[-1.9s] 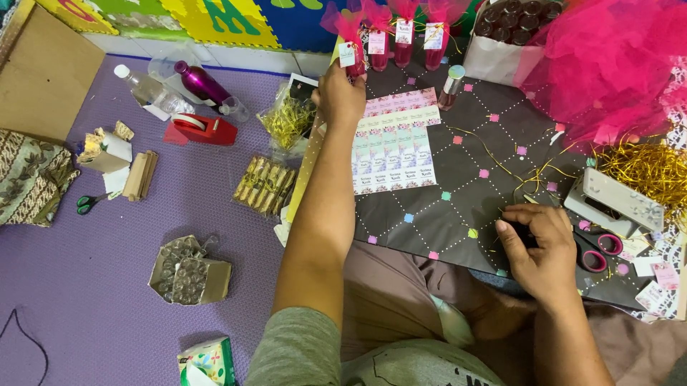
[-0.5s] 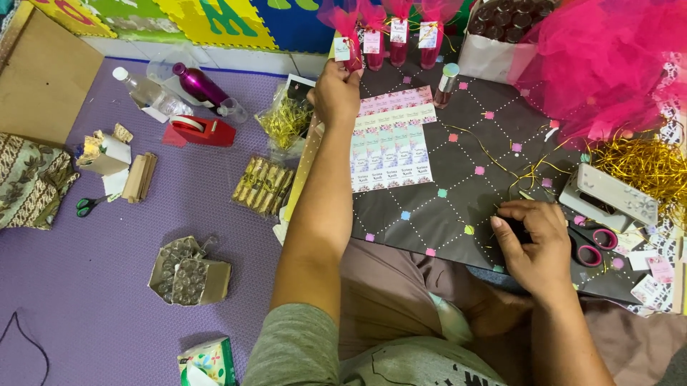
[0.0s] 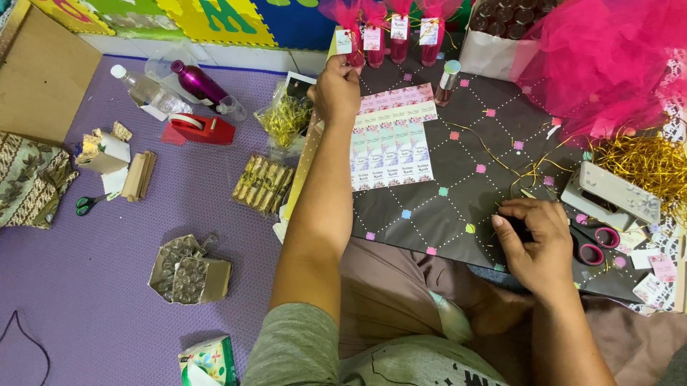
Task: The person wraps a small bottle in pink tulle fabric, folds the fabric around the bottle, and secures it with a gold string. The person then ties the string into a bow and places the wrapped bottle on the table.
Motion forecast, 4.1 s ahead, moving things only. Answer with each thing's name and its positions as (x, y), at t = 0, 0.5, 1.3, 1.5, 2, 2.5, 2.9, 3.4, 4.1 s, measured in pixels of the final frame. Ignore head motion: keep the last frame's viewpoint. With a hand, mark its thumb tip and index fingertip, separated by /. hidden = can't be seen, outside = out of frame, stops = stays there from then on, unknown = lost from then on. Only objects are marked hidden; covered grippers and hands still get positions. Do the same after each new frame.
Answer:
small bottle wrapped in pink tulle with tag: (351, 41) (375, 48) stops
left hand: (351, 71)/(346, 58) (347, 78)/(330, 52) (404, 101)/(401, 94) (420, 114)/(408, 100) (418, 127)/(405, 105) (413, 98)/(404, 99) (416, 76)/(411, 85) (412, 74)/(406, 83) (415, 124)/(396, 98)
right hand: (495, 222)/(504, 213) (497, 223)/(505, 213) (621, 242)/(624, 234) (604, 252)/(615, 242) (584, 238)/(596, 233) (615, 245)/(620, 247) (652, 243)/(665, 246) (619, 239)/(626, 241) (613, 247)/(620, 245)

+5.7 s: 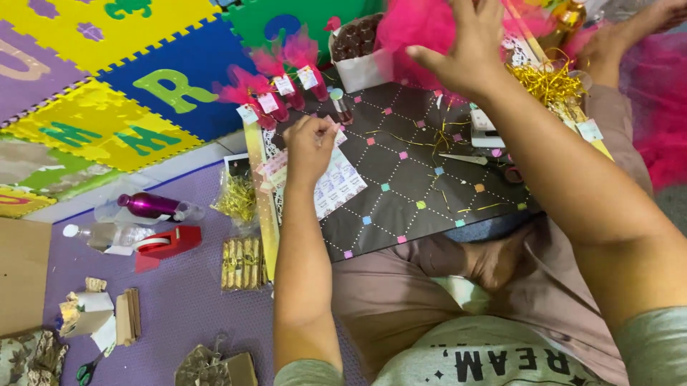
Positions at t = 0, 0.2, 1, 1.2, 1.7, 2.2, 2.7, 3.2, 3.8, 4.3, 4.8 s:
piece of pink tulle fabric: hidden hidden (395, 179) (390, 184) (388, 152) (394, 159) (393, 165) (380, 160) (381, 153) (400, 151) (395, 166)
left hand: (336, 127)/(329, 132) (337, 125)/(331, 130) (377, 173)/(379, 148) (385, 180)/(391, 150) (361, 146)/(366, 128) (355, 152)/(372, 130) (372, 149)/(369, 154) (369, 150)/(369, 137) (340, 142)/(351, 130) (427, 191)/(429, 183) (374, 184)/(371, 161)

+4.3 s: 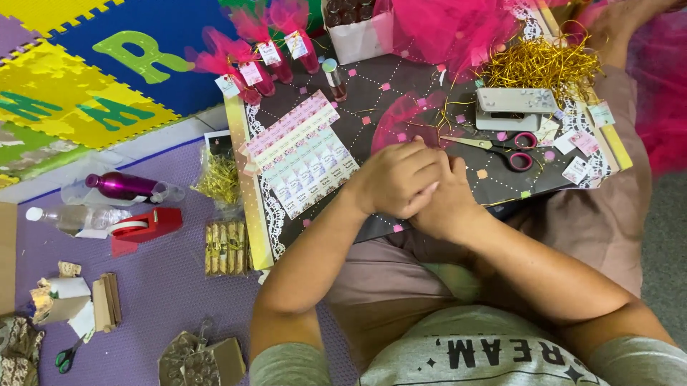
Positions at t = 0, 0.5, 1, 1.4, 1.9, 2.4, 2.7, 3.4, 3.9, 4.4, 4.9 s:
piece of pink tulle fabric: (406, 131) (398, 147) (407, 162) (415, 166) (415, 167) (398, 161) (400, 157) (408, 162) (406, 162) (417, 157) (426, 162)
left hand: (438, 177)/(439, 168) (376, 167)/(372, 141) (380, 194)/(365, 133) (382, 206)/(363, 124) (381, 208)/(365, 122) (378, 205)/(357, 128) (381, 193)/(361, 120) (404, 195)/(395, 137) (395, 213)/(380, 130) (386, 214)/(374, 125) (398, 204)/(405, 133)
right hand: (398, 197)/(414, 185) (397, 204)/(400, 160) (432, 229)/(421, 179) (468, 253)/(443, 190) (453, 196)/(441, 151) (405, 192)/(394, 135) (411, 207)/(395, 128) (411, 212)/(400, 123) (413, 215)/(399, 125) (449, 261)/(418, 200) (462, 251)/(445, 175)

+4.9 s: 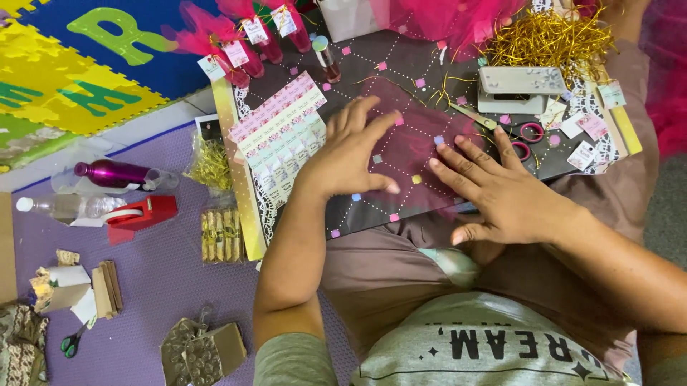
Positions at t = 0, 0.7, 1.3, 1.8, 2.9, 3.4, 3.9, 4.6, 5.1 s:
piece of pink tulle fabric: (416, 148) (418, 148) (430, 129) (441, 138) (407, 145) (406, 147) (412, 155) (402, 160) (391, 166)
left hand: (389, 193)/(395, 117) (386, 209)/(400, 151) (376, 137)/(389, 103) (395, 135)/(391, 130) (373, 121)/(377, 120) (373, 123)/(377, 123) (374, 123)/(373, 126) (374, 126)/(372, 124) (372, 126)/(368, 119)
right hand: (453, 242)/(436, 162) (453, 216)/(444, 176) (492, 106)/(495, 105) (515, 70)/(506, 81) (413, 173)/(409, 172) (404, 205)/(401, 158) (465, 175)/(465, 160) (457, 180)/(452, 144) (409, 209)/(404, 160)

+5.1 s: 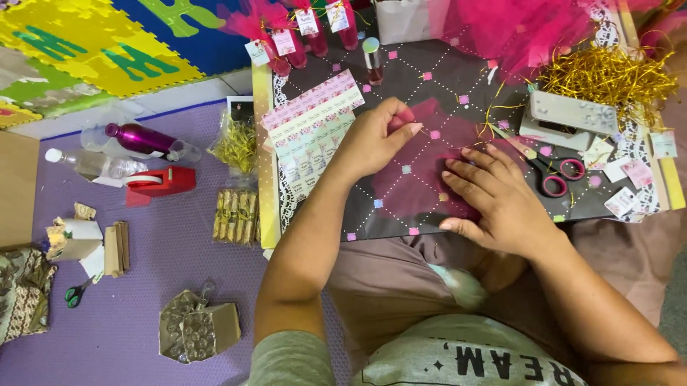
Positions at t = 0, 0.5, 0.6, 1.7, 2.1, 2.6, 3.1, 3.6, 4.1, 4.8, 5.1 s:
piece of pink tulle fabric: (427, 177) (431, 168) (429, 168) (421, 177) (427, 169) (429, 173) (422, 172) (434, 166) (448, 148) (445, 141) (446, 143)
left hand: (414, 134)/(411, 125) (404, 128)/(403, 121) (403, 129)/(403, 122) (407, 139)/(407, 133) (408, 138)/(408, 129) (402, 134)/(404, 127) (400, 136)/(403, 128) (425, 133)/(420, 131) (443, 176)/(447, 172) (450, 194)/(439, 182) (453, 191)/(445, 171)
right hand: (440, 223)/(442, 173) (444, 230)/(452, 173) (444, 227)/(452, 173) (440, 225)/(445, 174) (443, 222)/(450, 173) (449, 225)/(455, 182) (435, 230)/(447, 163) (436, 231)/(465, 148) (435, 232)/(472, 143) (436, 231)/(468, 144) (436, 232)/(465, 147)

